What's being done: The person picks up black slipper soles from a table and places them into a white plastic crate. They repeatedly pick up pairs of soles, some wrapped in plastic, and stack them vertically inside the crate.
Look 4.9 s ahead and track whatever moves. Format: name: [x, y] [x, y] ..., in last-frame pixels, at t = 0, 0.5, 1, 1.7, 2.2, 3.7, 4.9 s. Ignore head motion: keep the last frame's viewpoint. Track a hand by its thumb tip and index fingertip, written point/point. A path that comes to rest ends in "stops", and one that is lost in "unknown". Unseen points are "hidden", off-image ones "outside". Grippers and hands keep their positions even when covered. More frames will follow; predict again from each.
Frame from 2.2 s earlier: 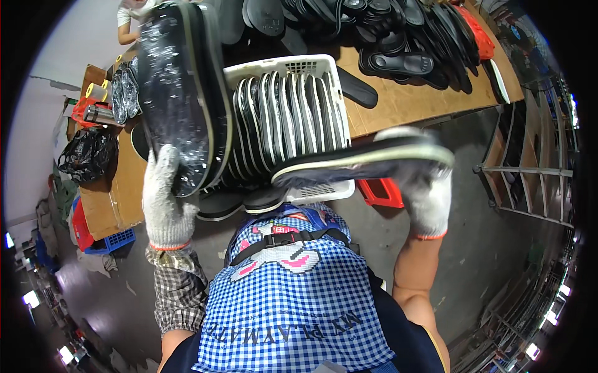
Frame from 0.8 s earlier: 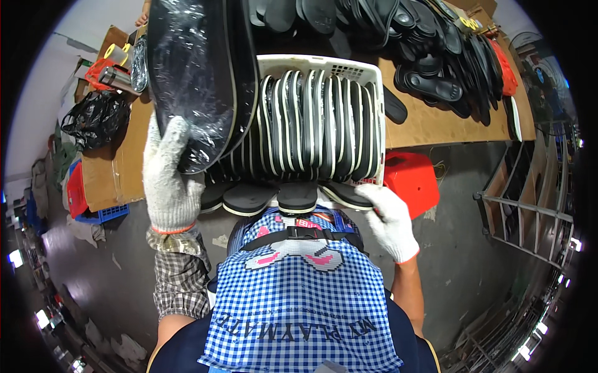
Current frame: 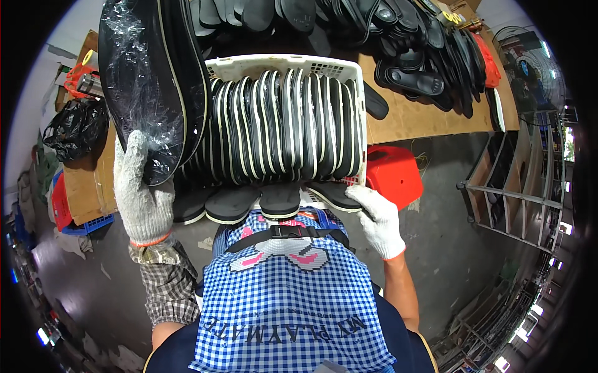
plastic-wrapped black sole: [142, 89] [164, 95] [166, 106] [294, 115] [268, 99] [295, 203] [273, 204]
plastic-wrapped black sole: [182, 86] [205, 91] [214, 94] [281, 81] [248, 49] [248, 49] [266, 111]
plastic-wrapped black sole: [200, 86] [221, 89] [227, 90] [255, 63] [228, 63] [228, 63] [235, 110]
left hand: [157, 165]/[138, 132] [155, 152]/[149, 116] [142, 150]/[147, 119] [259, 174]/[219, 113] [218, 114]/[238, 99] [260, 187]/[270, 167] [219, 92]/[231, 50]
right hand: [361, 210]/[350, 192] [302, 226]/[298, 182] [304, 209]/[298, 170] [293, 139]/[311, 105] [289, 99]/[289, 88] [298, 202]/[298, 182] [279, 161]/[264, 101]

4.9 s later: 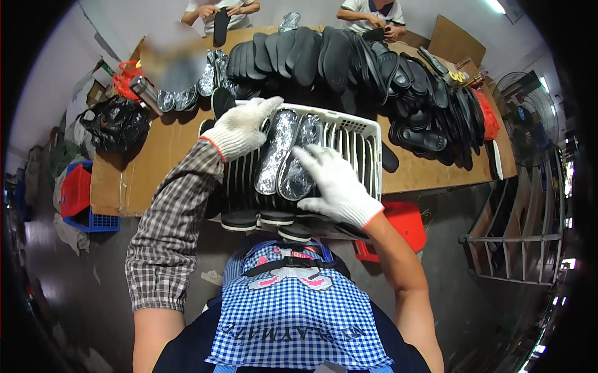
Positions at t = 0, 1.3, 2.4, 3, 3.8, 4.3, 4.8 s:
plastic-wrapped black sole: [302, 157] [366, 124] [298, 107] [302, 108] [301, 105] [290, 112] [291, 111]
plastic-wrapped black sole: [277, 151] [260, 150] [254, 100] [256, 99] [256, 106] [257, 113] [257, 107]
left hand: [263, 133]/[277, 100] [236, 127]/[240, 119] [265, 79]/[245, 76] [257, 92]/[256, 82] [253, 102]/[258, 91] [246, 102]/[251, 97] [248, 101]/[249, 87]
right hand: [304, 201]/[300, 148] [390, 114]/[394, 83] [306, 105]/[310, 92] [314, 102]/[312, 87] [311, 100]/[309, 86] [292, 109]/[290, 96] [294, 112]/[295, 90]

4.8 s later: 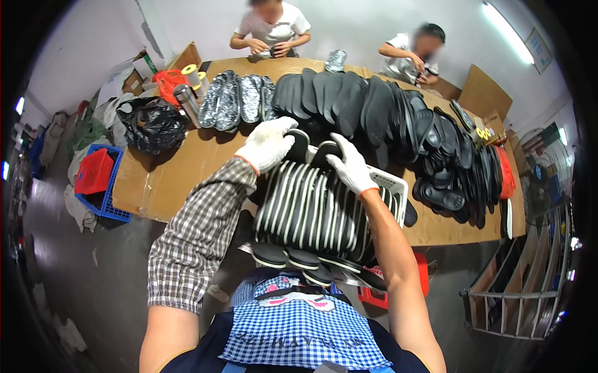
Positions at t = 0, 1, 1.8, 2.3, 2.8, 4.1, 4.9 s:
plastic-wrapped black sole: hidden [240, 110] [240, 113] [233, 135] [238, 134] [204, 158] [380, 151]
stack of plastic-wrapped black soles: hidden [238, 112] [237, 114] [231, 134] [235, 135] [212, 195] [212, 195]
left hand: [290, 139]/[292, 124] [224, 116]/[213, 126] [229, 123]/[224, 121] [221, 148]/[218, 143] [227, 143]/[221, 138] [181, 195]/[188, 169] [219, 147]/[225, 138]
right hand: [329, 156]/[334, 135] [414, 272]/[433, 262] [414, 264]/[434, 253] [414, 265]/[433, 255] [410, 249]/[428, 236] [385, 214]/[412, 182] [386, 132]/[413, 130]

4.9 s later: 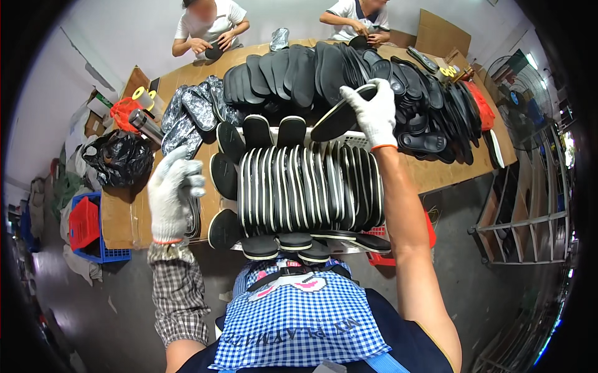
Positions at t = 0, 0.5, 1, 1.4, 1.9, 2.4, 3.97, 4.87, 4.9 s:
plastic-wrapped black sole: [342, 114] [316, 123] [326, 132] [326, 133] [330, 137] stops
plastic-wrapped black sole: [192, 216] [192, 216] [179, 202] [179, 201] [194, 149] [314, 156] [324, 188] [334, 128] [339, 123]
plastic-wrapped black sole: hidden hidden [192, 199] [190, 198] [207, 131] [316, 167] [352, 124] [362, 139] [363, 139]
left hand: [180, 160]/[184, 149] [161, 224]/[158, 217] [191, 220]/[181, 221] [178, 221]/[179, 219] [163, 184]/[148, 159] [251, 171]/[254, 145] [257, 184]/[258, 168] [272, 112]/[280, 110] [277, 105]/[285, 105]
right hand: [341, 93]/[369, 83] [306, 112]/[327, 98] [323, 118]/[342, 111] [336, 114]/[344, 106] [348, 114]/[341, 107] [344, 146]/[348, 123] [342, 129]/[361, 116] [364, 157]/[376, 125] [370, 146]/[383, 120]

